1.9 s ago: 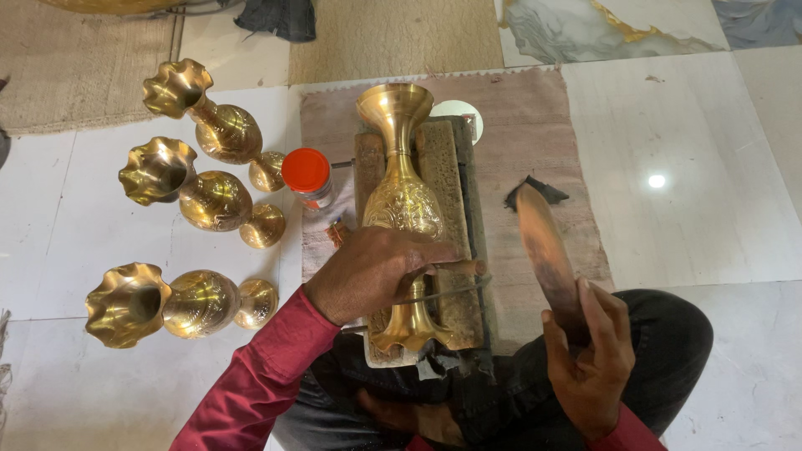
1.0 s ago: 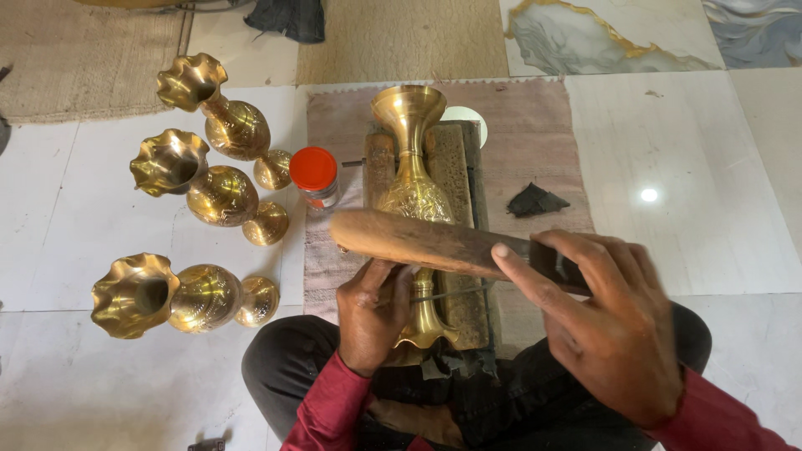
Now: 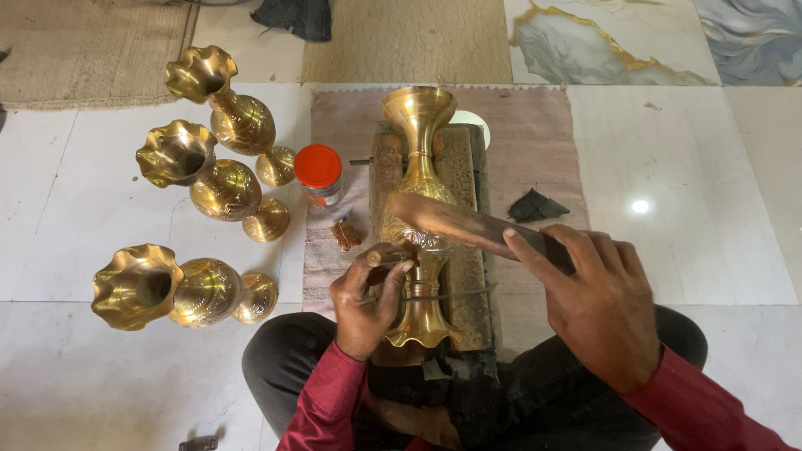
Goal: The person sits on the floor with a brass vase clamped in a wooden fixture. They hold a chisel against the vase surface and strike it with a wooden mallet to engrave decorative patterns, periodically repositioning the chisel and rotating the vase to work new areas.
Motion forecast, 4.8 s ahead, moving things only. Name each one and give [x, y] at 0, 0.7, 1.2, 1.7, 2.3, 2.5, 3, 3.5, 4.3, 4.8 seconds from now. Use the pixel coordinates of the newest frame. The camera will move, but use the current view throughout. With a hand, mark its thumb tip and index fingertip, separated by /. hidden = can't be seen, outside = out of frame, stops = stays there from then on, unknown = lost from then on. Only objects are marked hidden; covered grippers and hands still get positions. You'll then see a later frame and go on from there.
wooden mallet stick: [486, 233] [438, 262] [434, 242] [507, 244] [508, 258] [510, 255] [490, 247] [437, 224] [418, 236] [467, 218]
small metal chisel: [388, 257] hidden hidden [426, 250] [437, 261] [439, 261] [417, 259] [400, 253] [386, 257] [378, 259]
left hand: [405, 265]/[392, 253] [403, 273]/[395, 260] [408, 264]/[406, 244] [425, 266]/[430, 249] [420, 272]/[451, 254] [417, 272]/[448, 254] [421, 270]/[430, 254] [415, 263]/[410, 257] [410, 264]/[394, 244] [399, 261]/[387, 247]
right hand: [555, 275]/[516, 239] [517, 291]/[455, 261] [539, 285]/[479, 241] [564, 292]/[550, 254] [563, 304]/[546, 264] [568, 299]/[548, 262] [560, 284]/[539, 253] [539, 254]/[481, 217] [494, 261]/[428, 229] [533, 253]/[472, 215]

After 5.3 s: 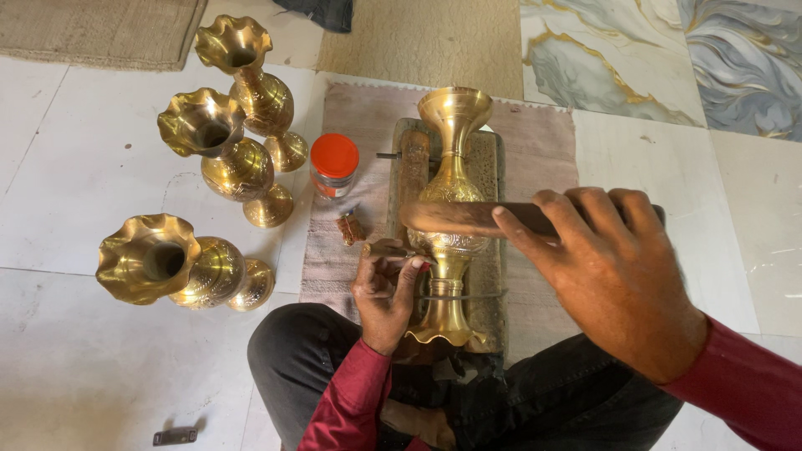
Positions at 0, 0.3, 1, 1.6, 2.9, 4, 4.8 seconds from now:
wooden mallet stick: [526, 219] [481, 208] [443, 215] [481, 227] [510, 238] [461, 210] [432, 195]
small metal chisel: [391, 252] [392, 252] [408, 251] [422, 251] [438, 261] [419, 248] [402, 250]
left hand: [419, 261]/[403, 247] [418, 262]/[404, 250] [427, 258]/[420, 251] [431, 263]/[428, 251] [425, 273]/[443, 257] [432, 257]/[427, 255] [425, 255]/[410, 248]
right hand: [553, 245]/[512, 215] [526, 245]/[478, 208] [525, 254]/[458, 214] [581, 269]/[530, 230] [588, 275]/[563, 241] [539, 239]/[463, 198] [483, 229]/[418, 192]

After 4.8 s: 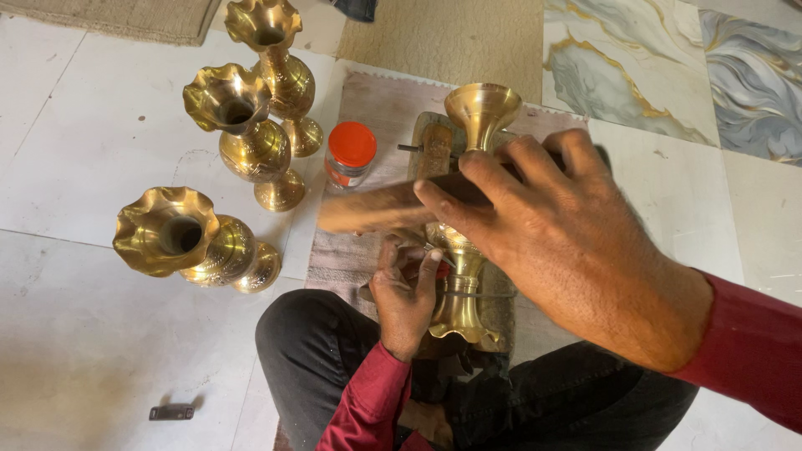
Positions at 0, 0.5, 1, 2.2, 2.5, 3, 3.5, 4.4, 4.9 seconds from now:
wooden mallet stick: [457, 190] [499, 209] [546, 260] [572, 291] [600, 300] [547, 270] [585, 293] [549, 268] [558, 290]
small metal chisel: [415, 244] [413, 240] [472, 263] [468, 265] [479, 265] [476, 259] [478, 267] [491, 269] [482, 266]
left hand: [438, 251]/[423, 243] [437, 251]/[431, 240] [456, 266]/[490, 252] [453, 270]/[488, 258] [441, 269]/[482, 254] [459, 270]/[492, 247] [446, 275]/[485, 258] [468, 274]/[518, 268] [462, 271]/[507, 265]
right hand: [505, 228]/[444, 186] [596, 257]/[533, 209] [599, 305]/[582, 268] [604, 325]/[620, 293] [605, 322]/[615, 288] [591, 329]/[585, 277] [597, 331]/[609, 293] [574, 323]/[580, 275] [571, 325]/[600, 296]

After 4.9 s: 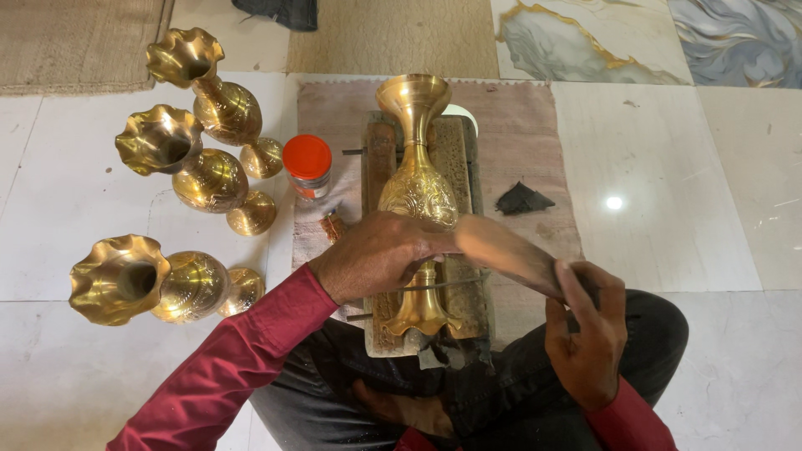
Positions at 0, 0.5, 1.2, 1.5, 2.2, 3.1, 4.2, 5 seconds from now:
wooden mallet stick: [526, 263] [523, 250] [516, 250] [545, 260] [505, 268] [542, 270] [550, 266] [526, 283]
small metal chisel: [445, 253] [453, 251] [456, 248] [456, 252] [470, 255] [470, 252] [469, 251] [473, 260]
left hand: [428, 261]/[468, 248] [429, 259]/[465, 243] [428, 264]/[469, 237] [428, 273]/[472, 239] [440, 253]/[485, 246] [438, 256]/[488, 239] [452, 266]/[475, 243] [447, 258]/[486, 249]
right hand: [547, 295]/[564, 262] [548, 302]/[559, 257] [540, 297]/[547, 250] [543, 300]/[569, 263] [512, 320]/[522, 269] [536, 311]/[566, 273] [525, 312]/[556, 270] [526, 329]/[555, 285]

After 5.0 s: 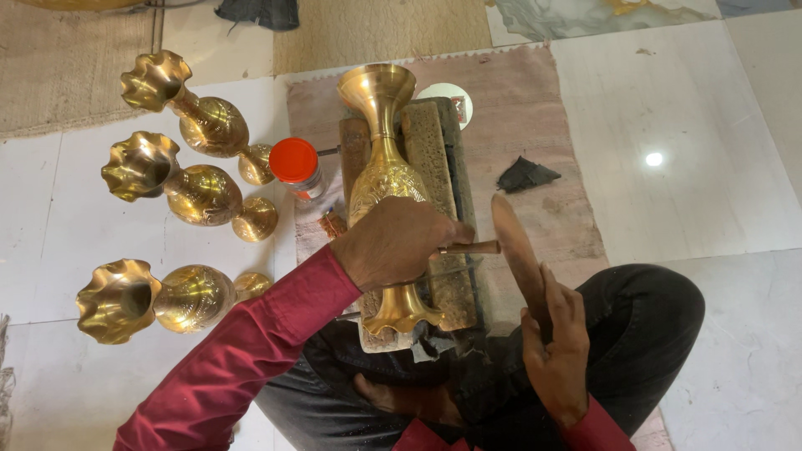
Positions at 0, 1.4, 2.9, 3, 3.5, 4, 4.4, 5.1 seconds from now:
wooden mallet stick: [524, 266] [438, 318] [516, 245] [520, 242] [507, 237] [483, 234] [476, 225] [447, 229]
small metal chisel: [461, 248] [356, 298] [322, 278] [324, 284] [348, 237] [380, 249] [377, 253] [379, 261]
left hand: [434, 249]/[474, 235] [374, 321]/[372, 304] [321, 291]/[321, 272] [325, 286]/[325, 274] [362, 256]/[352, 228] [389, 258]/[388, 243] [390, 258]/[379, 244] [390, 265]/[379, 248]
right hand: [527, 313]/[555, 265] [452, 311]/[450, 289] [496, 283]/[504, 266] [506, 282]/[516, 267] [527, 286]/[537, 237] [542, 267]/[512, 230] [543, 256]/[501, 223] [524, 261]/[479, 222]

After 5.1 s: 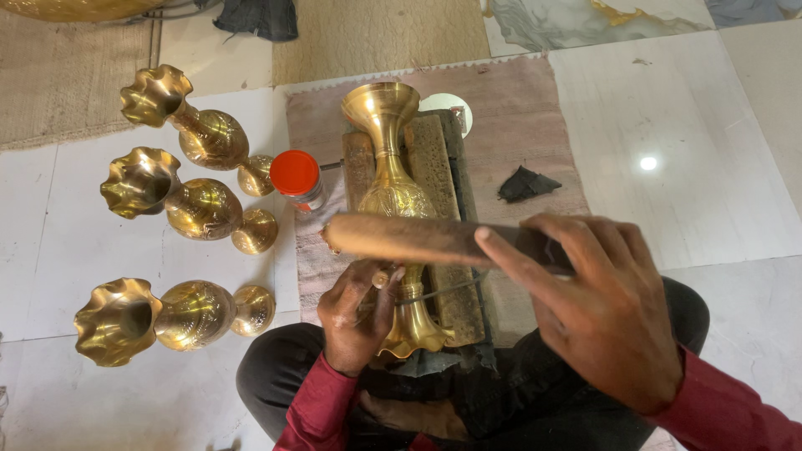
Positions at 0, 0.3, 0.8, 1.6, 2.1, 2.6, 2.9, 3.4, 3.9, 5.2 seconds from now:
wooden mallet stick: [454, 244] [422, 273] [410, 278] [466, 247] [501, 250] [515, 258] [516, 251] [539, 240] [480, 241] [510, 223]
small metal chisel: [383, 276] hidden hidden hidden [406, 265] [417, 263] [433, 261] [434, 265] hidden [371, 259]
left hand: [394, 279]/[383, 262] [388, 287]/[380, 275] [390, 291]/[382, 275] [404, 272]/[408, 247] [407, 272]/[415, 245] [424, 273]/[442, 247] [422, 274]/[453, 251] [416, 280]/[452, 255] [408, 269]/[408, 247] [392, 271]/[379, 254]
right hand: [532, 276]/[487, 238] [519, 293]/[463, 258] [511, 291]/[456, 264] [534, 277]/[510, 243] [554, 284]/[542, 254] [560, 298]/[560, 260] [551, 303]/[551, 258] [552, 284]/[562, 238] [551, 268]/[517, 237] [553, 252]/[494, 218]

